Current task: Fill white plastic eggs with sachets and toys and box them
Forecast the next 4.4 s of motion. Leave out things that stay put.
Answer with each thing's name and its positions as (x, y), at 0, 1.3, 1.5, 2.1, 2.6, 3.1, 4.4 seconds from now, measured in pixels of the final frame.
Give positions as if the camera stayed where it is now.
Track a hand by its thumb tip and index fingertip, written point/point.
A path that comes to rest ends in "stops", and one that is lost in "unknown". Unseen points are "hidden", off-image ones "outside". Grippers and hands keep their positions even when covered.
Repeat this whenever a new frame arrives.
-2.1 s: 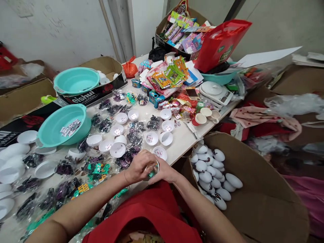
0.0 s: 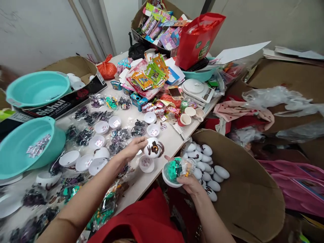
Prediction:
white egg half with brown print: (154, 148) (132, 171) (126, 170) (124, 165) (124, 171) (121, 175) (121, 168)
plain white egg half: (171, 178) (136, 190) (135, 186) (139, 168) (139, 172) (137, 173) (134, 167)
bagged green and yellow toy: (179, 169) (129, 184) (130, 183) (136, 166) hidden hidden hidden
left hand: (151, 144)/(153, 146) (129, 181)/(140, 165) (126, 178)/(136, 164) (123, 171)/(129, 153) (123, 181)/(127, 159) (118, 185)/(124, 162) (120, 164)/(123, 157)
right hand: (177, 179)/(170, 160) (128, 190)/(128, 174) (128, 182)/(128, 167) (133, 173)/(138, 154) (129, 188)/(133, 154) (126, 191)/(127, 159) (127, 169)/(131, 153)

